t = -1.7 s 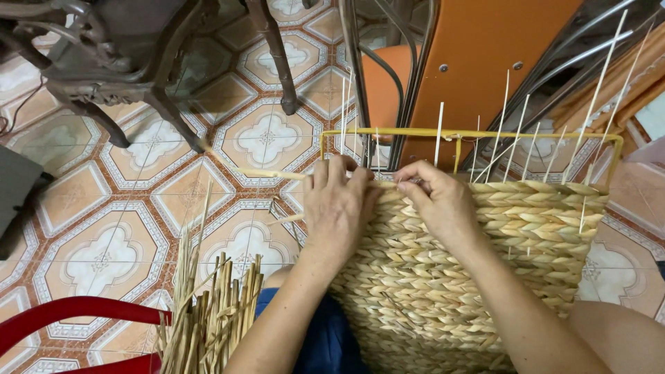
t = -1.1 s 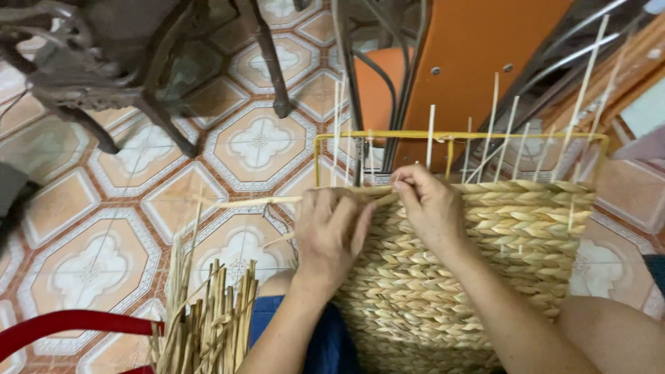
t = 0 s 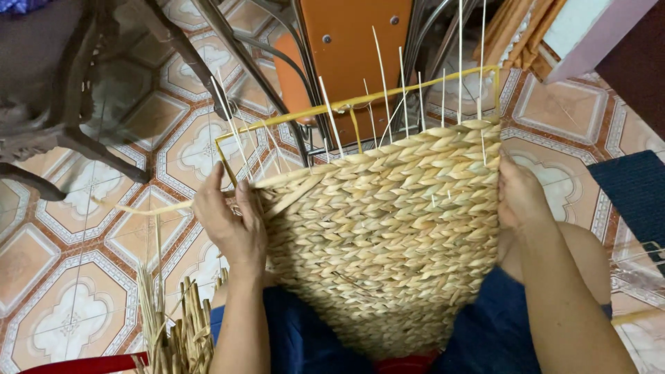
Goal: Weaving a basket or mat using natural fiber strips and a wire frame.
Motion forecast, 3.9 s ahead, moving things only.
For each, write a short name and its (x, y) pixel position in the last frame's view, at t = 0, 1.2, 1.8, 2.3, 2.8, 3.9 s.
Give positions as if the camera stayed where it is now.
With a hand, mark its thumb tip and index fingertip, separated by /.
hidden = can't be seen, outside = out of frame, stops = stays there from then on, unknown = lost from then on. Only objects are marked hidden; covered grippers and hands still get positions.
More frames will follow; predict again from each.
woven fiber panel on yellow wire frame: (379, 229) (383, 225) (382, 227) (386, 223) (407, 218) (407, 218)
metal scissors: hidden hidden (527, 135) (533, 105) (501, 89) (516, 127)
thin pale stick: (460, 36) (460, 36) (460, 36) (460, 36) (463, 12) (394, 69)
left hand: (242, 181)/(216, 166) (225, 179)/(226, 173) (228, 183)/(229, 177) (229, 172)/(194, 154) (454, 36)/(445, 12) (400, 82)/(404, 68)
right hand: (500, 149)/(478, 153) (454, 186)/(441, 190) (521, 140)/(533, 124) (518, 140)/(547, 96) (493, 124)/(508, 89) (500, 128)/(511, 124)

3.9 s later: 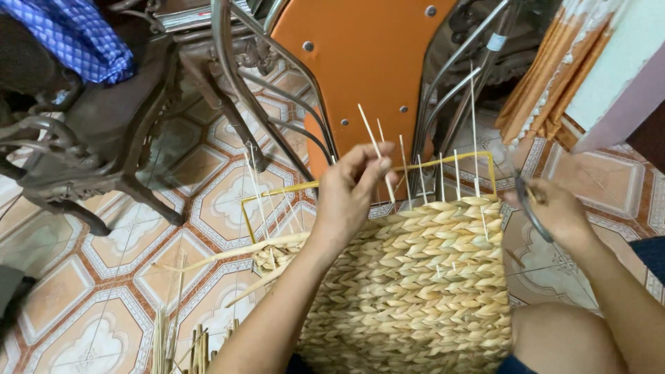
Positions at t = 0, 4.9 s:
left hand: (385, 161)/(391, 148) outside

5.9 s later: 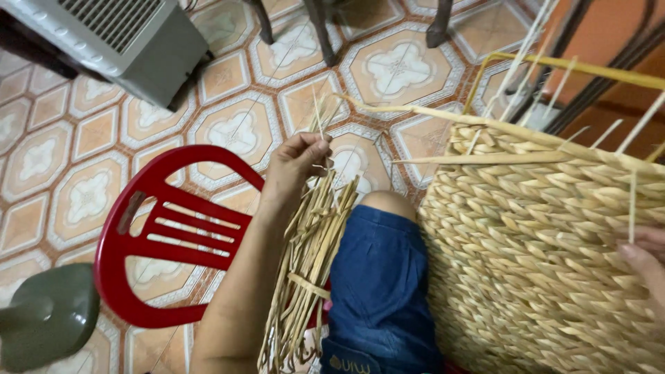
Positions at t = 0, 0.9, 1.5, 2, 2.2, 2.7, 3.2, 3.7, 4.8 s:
woven fiber panel on yellow wire frame: (560, 247) (633, 275) (613, 265) (604, 261) (605, 259) (602, 259) (604, 262) (608, 266) (608, 268)
thin pale stick: hidden (582, 264) (562, 281) stops
thin pale stick: (320, 125) (621, 175) outside (642, 92) (621, 86) (626, 91) stops
long dried fiber strand: (457, 117) (447, 125) (437, 121) (435, 120) (435, 120) (433, 117) (431, 111) (398, 178) outside
short dried fiber strand: (483, 159) (483, 159) (432, 163) (426, 153) (424, 149) (419, 141) (514, 83) (456, 108) (516, 151)
left hand: (323, 144)/(327, 142) (616, 183)/(627, 166) (541, 171)/(532, 155) (540, 190)/(530, 177) (539, 185)/(551, 151) (519, 153)/(526, 139) (531, 139)/(526, 134) (523, 141)/(520, 130) (531, 133)/(531, 130)

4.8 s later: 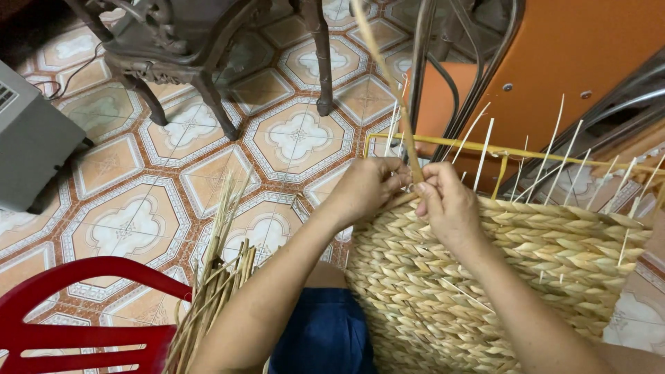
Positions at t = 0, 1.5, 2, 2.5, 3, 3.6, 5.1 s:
woven fiber panel on yellow wire frame: (490, 280) (494, 281) (491, 280) (452, 279) (433, 269) (437, 269) (480, 274)
long dried fiber strand: (387, 73) (306, 171) (283, 217) (323, 221) (309, 223) (313, 220) (277, 221)
short dried fiber strand: (400, 199) (413, 144) (379, 182) (362, 195) (356, 195) (359, 194) hidden
left hand: (408, 182)/(408, 178) (399, 176)/(397, 172) (375, 189)/(364, 162) (330, 195)/(327, 198) (249, 253)/(241, 256) (251, 244)/(246, 249) (386, 181)/(383, 176)
right hand: (421, 183)/(420, 180) (411, 180)/(411, 177) (398, 188)/(392, 182) (396, 184)/(399, 181) (398, 180)/(400, 181) (400, 179)/(403, 179) (407, 195)/(409, 195)

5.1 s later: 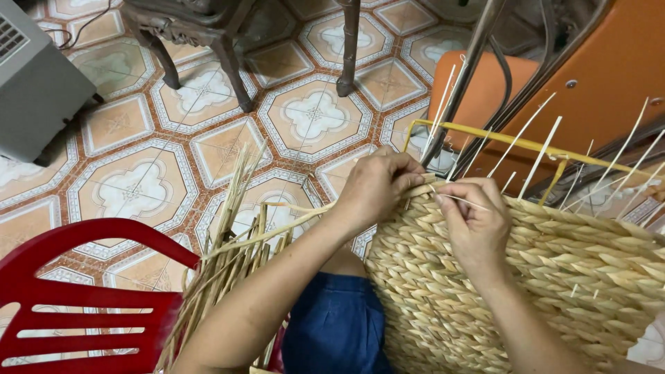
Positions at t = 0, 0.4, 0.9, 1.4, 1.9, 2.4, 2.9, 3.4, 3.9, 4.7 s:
long dried fiber strand: (306, 209) (298, 219) (307, 218) (301, 163) (301, 179) (359, 109) (417, 40) (445, 42) (303, 171) hidden
long dried fiber strand: (275, 233) (273, 201) (292, 198) (291, 197) (291, 197) (272, 202) (290, 199) (296, 212) (285, 213) (254, 153)
left hand: (422, 181)/(418, 175) (420, 183)/(416, 175) (405, 193)/(406, 182) (400, 184)/(396, 170) (405, 190)/(407, 172) (394, 174)/(387, 163) (404, 171)/(399, 166) (411, 179)/(411, 172) (385, 179)/(368, 174) (387, 169)/(374, 157)
right hand: (439, 197)/(441, 197) (433, 198)/(436, 200) (431, 171)/(429, 168) (420, 181)/(425, 164) (431, 168)/(430, 165) (401, 181)/(405, 170) (425, 168)/(428, 164) (429, 166)/(430, 161) (411, 170)/(406, 165) (390, 181)/(394, 165)

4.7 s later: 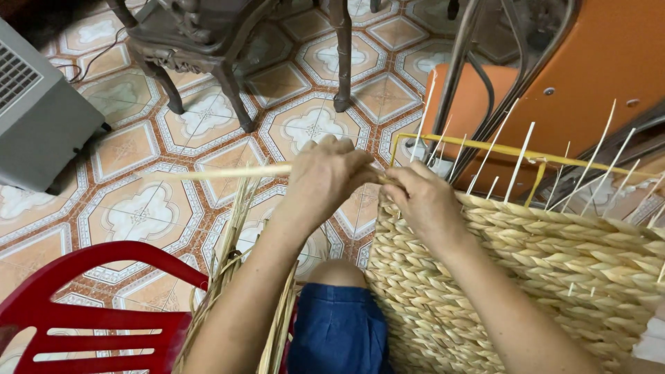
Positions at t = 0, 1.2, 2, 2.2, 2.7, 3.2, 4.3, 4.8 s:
long dried fiber strand: hidden (366, 222) (362, 218) (362, 218) (362, 218) (362, 218) (341, 200) (321, 176)
long dried fiber strand: (249, 171) (436, 44) (506, 124) (485, 105) (395, 140) (312, 110) (308, 178) (300, 164)
left hand: (379, 178)/(365, 167) (385, 154)/(402, 156) (347, 146)/(353, 153) (346, 154)/(350, 161) (302, 146)/(311, 153) (289, 163)/(297, 163) (392, 218)/(360, 193) (380, 181)/(380, 180)
right hand: (384, 189)/(387, 174) (397, 199)/(394, 175) (466, 262)/(459, 244) (465, 264)/(458, 248) (454, 267)/(445, 253) (443, 265)/(432, 254) (372, 169)/(374, 169) (379, 171)/(385, 164)

